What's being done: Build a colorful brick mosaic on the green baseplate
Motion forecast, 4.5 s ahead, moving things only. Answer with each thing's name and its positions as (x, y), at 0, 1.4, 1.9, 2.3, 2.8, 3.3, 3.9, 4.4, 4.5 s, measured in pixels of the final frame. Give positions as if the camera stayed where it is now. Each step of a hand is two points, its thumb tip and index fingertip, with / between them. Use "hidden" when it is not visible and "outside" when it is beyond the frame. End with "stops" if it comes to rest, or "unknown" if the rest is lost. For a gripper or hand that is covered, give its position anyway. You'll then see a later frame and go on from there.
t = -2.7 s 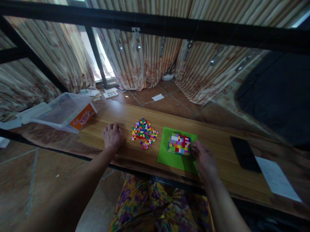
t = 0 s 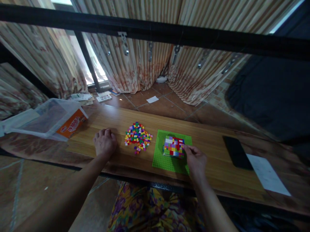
small pink brick: hidden hidden hidden (144, 149) (149, 155) (183, 148) (180, 146) stops
right hand: (185, 145)/(184, 147) (176, 151)/(173, 152) (150, 160)/(146, 160) (145, 150)/(143, 151) (152, 157)/(148, 157) (185, 150)/(184, 149) (180, 144)/(182, 144) (183, 147)/(184, 146) (183, 149)/(182, 147)

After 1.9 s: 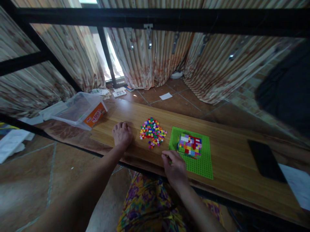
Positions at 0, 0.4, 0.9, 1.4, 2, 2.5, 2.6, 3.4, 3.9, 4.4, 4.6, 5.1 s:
small pink brick: hidden (158, 144) (163, 150) (200, 147) (196, 145) (199, 146) (197, 146) (196, 144) (198, 145) (198, 145) hidden hidden
right hand: (164, 155)/(161, 154) (159, 145)/(157, 146) (167, 152)/(162, 152) (202, 149)/(200, 148) (197, 143)/(198, 143) (201, 146)/(201, 146) (199, 148)/(199, 146) (198, 148)/(195, 146) (199, 144)/(200, 143) (197, 144)/(198, 143) (208, 145)/(206, 145) (161, 155)/(157, 153)

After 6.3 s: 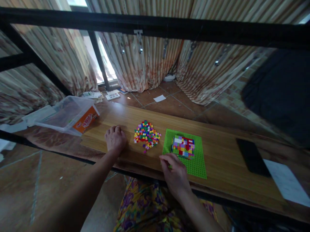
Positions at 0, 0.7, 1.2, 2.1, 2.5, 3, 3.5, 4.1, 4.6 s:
small pink brick: (160, 157) (193, 148) (192, 146) (192, 146) hidden hidden hidden hidden hidden
small magenta brick: hidden hidden hidden (145, 152) (145, 152) (145, 152) (145, 155) (194, 160) (194, 148)
right hand: (164, 160)/(158, 160) (193, 148)/(194, 147) (193, 146)/(193, 146) (192, 148)/(194, 147) (198, 146)/(198, 147) (149, 157)/(145, 155) (145, 156)/(144, 159) (195, 164)/(193, 161) (194, 149)/(193, 148)

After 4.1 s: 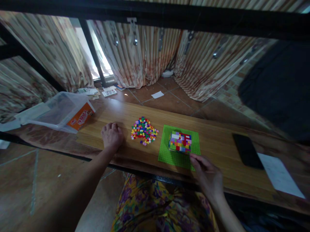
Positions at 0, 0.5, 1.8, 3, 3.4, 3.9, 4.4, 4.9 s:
small magenta brick: (190, 155) (190, 144) (189, 143) hidden hidden hidden hidden hidden
small pink brick: hidden hidden hidden hidden hidden (152, 143) (187, 145) (184, 143)
right hand: (192, 159)/(189, 157) (191, 144)/(190, 143) (189, 142)/(190, 143) (174, 145)/(171, 145) (154, 144)/(150, 142) (153, 145)/(150, 147) (187, 146)/(186, 147) (185, 144)/(184, 143)

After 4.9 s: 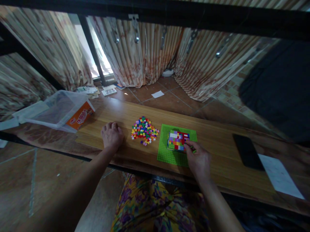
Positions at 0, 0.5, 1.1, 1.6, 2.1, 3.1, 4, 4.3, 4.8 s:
right hand: (186, 144)/(185, 143) (189, 144)/(189, 143) (186, 142)/(188, 142) (184, 142)/(186, 142) (183, 141)/(185, 142) (178, 150)/(178, 129) (153, 136)/(150, 135) (149, 133)/(148, 134) (150, 135)/(148, 136)

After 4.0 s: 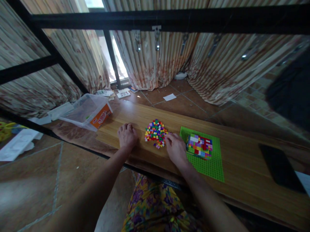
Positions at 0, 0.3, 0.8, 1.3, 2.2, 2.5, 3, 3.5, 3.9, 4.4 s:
small light pink brick: hidden hidden hidden hidden hidden hidden (165, 148) (167, 149) (193, 156) (212, 149)
right hand: (167, 139)/(163, 138) (162, 136)/(161, 137) (164, 138)/(161, 139) (169, 144)/(165, 143) (172, 154)/(171, 148) (174, 154)/(173, 151) (169, 151)/(165, 150) (169, 150)/(166, 151) (195, 159)/(192, 156) (215, 152)/(210, 149)

